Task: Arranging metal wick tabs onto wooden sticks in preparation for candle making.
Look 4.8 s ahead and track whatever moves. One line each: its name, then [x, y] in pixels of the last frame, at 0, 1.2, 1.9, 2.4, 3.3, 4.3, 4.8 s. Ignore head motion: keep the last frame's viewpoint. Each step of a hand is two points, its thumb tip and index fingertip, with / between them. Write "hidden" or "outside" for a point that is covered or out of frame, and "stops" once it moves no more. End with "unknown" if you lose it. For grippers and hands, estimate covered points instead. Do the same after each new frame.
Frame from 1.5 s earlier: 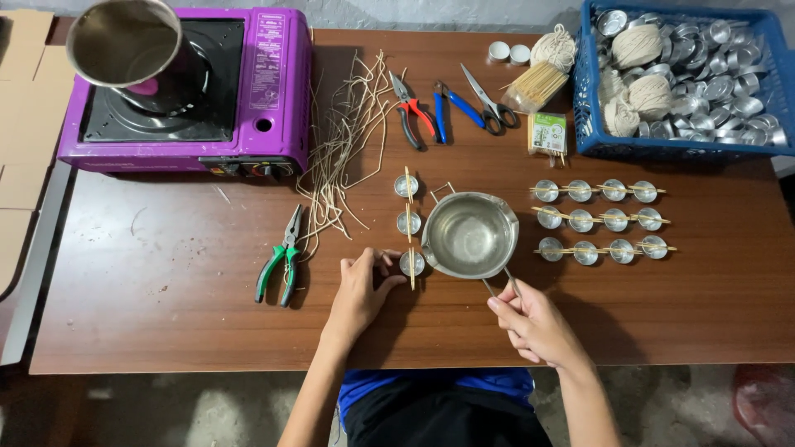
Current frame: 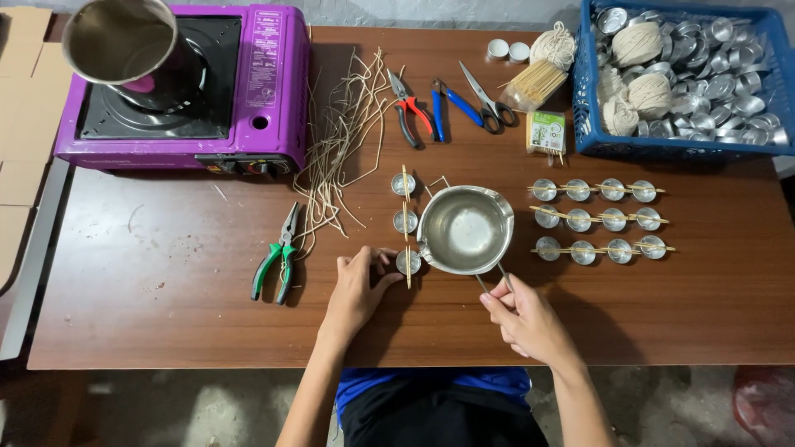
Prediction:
small steel pouring pot with wire handle: [466, 231] [482, 183] [478, 143] [475, 130] stops
left hand: [401, 276]/[382, 269] [403, 278]/[383, 264] [404, 279]/[385, 262] [396, 270]/[381, 258] [395, 199]/[389, 178] [395, 195]/[391, 181] [396, 188]/[391, 177]
right hand: [484, 297]/[497, 310] [491, 243]/[497, 250] [478, 199]/[484, 210] [472, 185]/[478, 197] [437, 213]/[433, 201] [415, 191]/[418, 182] [416, 185]/[419, 178]

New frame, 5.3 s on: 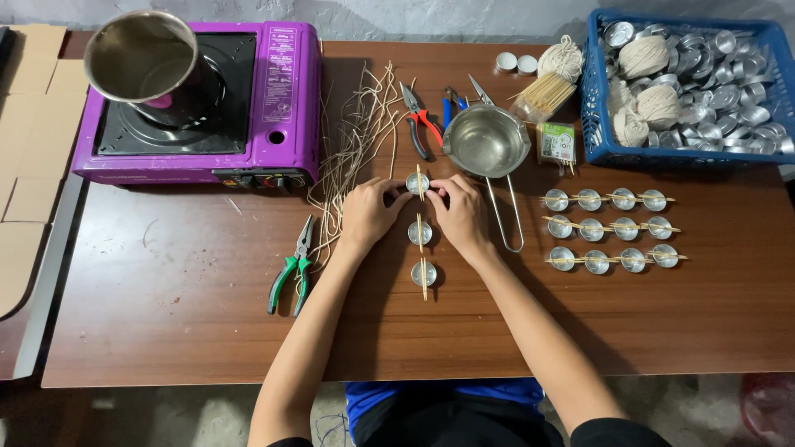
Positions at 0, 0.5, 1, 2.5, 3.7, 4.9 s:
tealight tin with wooden wick stick: [420, 232] [420, 232] [420, 232] [420, 222] [421, 215] [421, 214]
left hand: [409, 195]/[404, 185] [409, 192]/[403, 183] [405, 196]/[399, 187] [413, 238]/[405, 219] [413, 231]/[404, 215] [415, 288]/[408, 261]
right hand: [428, 194]/[432, 187] [427, 190]/[432, 185] [433, 192]/[434, 187] [431, 236]/[434, 223] [431, 229]/[435, 217] [436, 284]/[437, 262]

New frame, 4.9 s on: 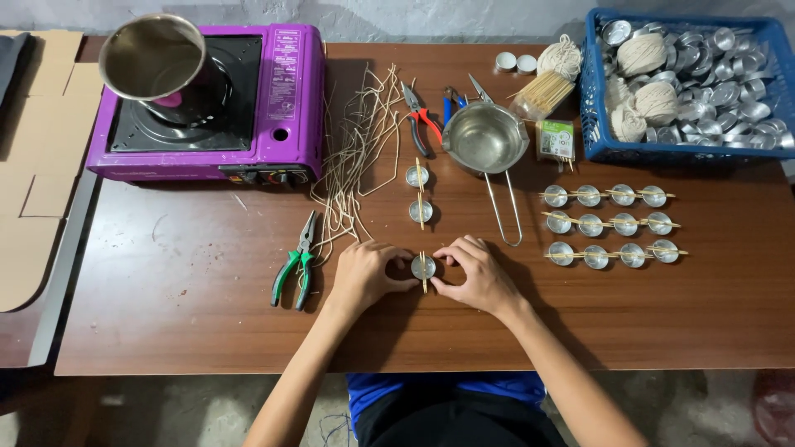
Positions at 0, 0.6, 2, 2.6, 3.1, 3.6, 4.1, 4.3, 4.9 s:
tealight tin with wooden wick stick: [424, 267] [422, 255] [422, 245] stops
left hand: [414, 285]/[407, 258] [412, 271]/[406, 250] [413, 261]/[405, 242] [408, 266]/[402, 239] [398, 279]/[387, 264] [396, 278]/[383, 262] [399, 278]/[387, 262] stops
right hand: [435, 281]/[436, 259] [431, 270]/[434, 250] [432, 259]/[433, 240] [443, 268]/[443, 247] [554, 277]/[571, 259] [499, 231]/[519, 209] [562, 197]/[566, 174] [565, 188]/[567, 166] [577, 216]/[576, 199]

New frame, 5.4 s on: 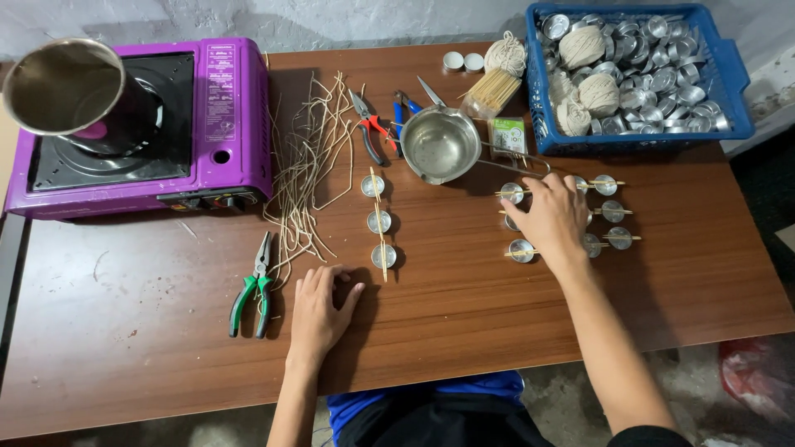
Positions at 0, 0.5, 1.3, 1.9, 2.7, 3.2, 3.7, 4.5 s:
tealight tin with wooden wick stick: [512, 194] [509, 193] [440, 220] [422, 213] [413, 196] [409, 190] [406, 184] [405, 183]
left hand: [362, 288]/[348, 272] [361, 288]/[348, 274] [362, 288]/[348, 274] [362, 288]/[349, 273] [362, 288]/[349, 271] [351, 282]/[343, 266] [347, 237]/[344, 224] [346, 202]/[337, 201]
right hand: [506, 204]/[527, 184] [498, 201]/[518, 185] [443, 235]/[436, 214] [430, 229]/[431, 200] [422, 211]/[431, 198] [418, 203]/[427, 197] [417, 198]/[425, 195] [404, 206]/[413, 209]

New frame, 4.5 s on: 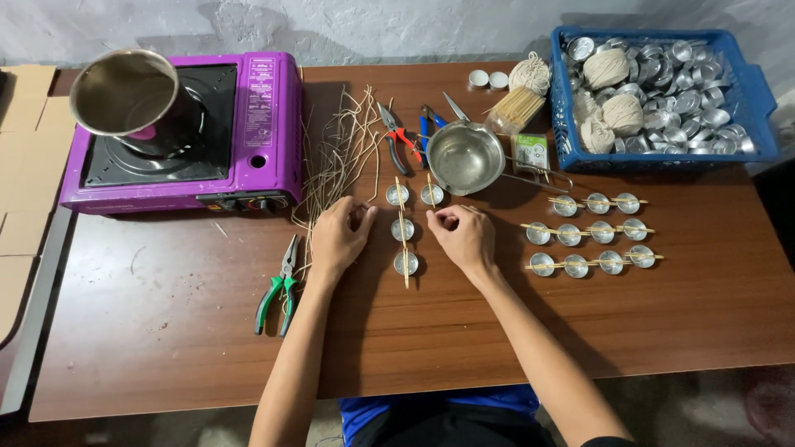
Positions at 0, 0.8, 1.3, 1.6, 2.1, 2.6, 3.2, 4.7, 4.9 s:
small steel pouring pot with wire handle: [466, 158] [466, 158] [466, 158] [466, 158] [466, 158] [466, 160] [507, 161] [515, 169] [515, 169]
left hand: [375, 211]/[365, 209] [377, 214]/[367, 215] [378, 213]/[364, 219] [376, 211]/[367, 214] [385, 193]/[381, 189] [377, 197]/[373, 197] [378, 199]/[372, 199] [376, 185]/[373, 183] [375, 186]/[371, 184]
right hand: [430, 217]/[438, 220] [428, 204]/[432, 215] [438, 206]/[433, 210] [438, 209]/[436, 217] [500, 189]/[512, 155] [506, 188]/[522, 189] [543, 196]/[563, 200] [448, 228]/[448, 230] [437, 207]/[441, 216]

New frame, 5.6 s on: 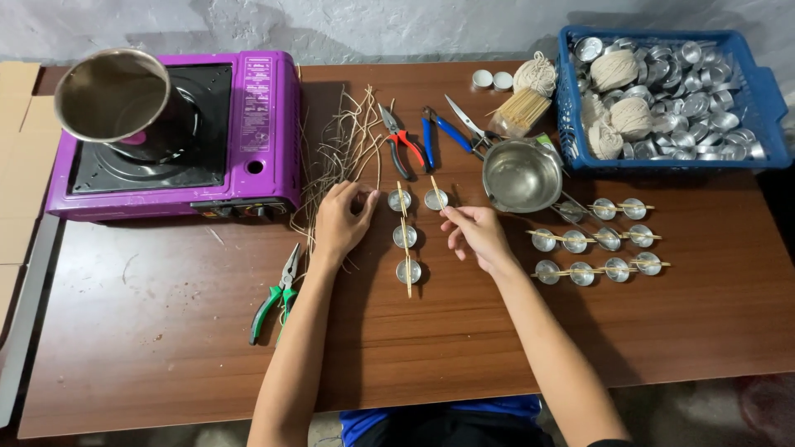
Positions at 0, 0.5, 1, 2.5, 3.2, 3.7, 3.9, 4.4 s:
small steel pouring pot with wire handle: [522, 176] [522, 176] [522, 176] [520, 176] [503, 180] [492, 177] stops
right hand: [444, 209]/[443, 216] [441, 215]/[438, 222] [441, 214]/[436, 222] [534, 232]/[540, 238] [505, 231]/[509, 232] [495, 229]/[499, 228] stops

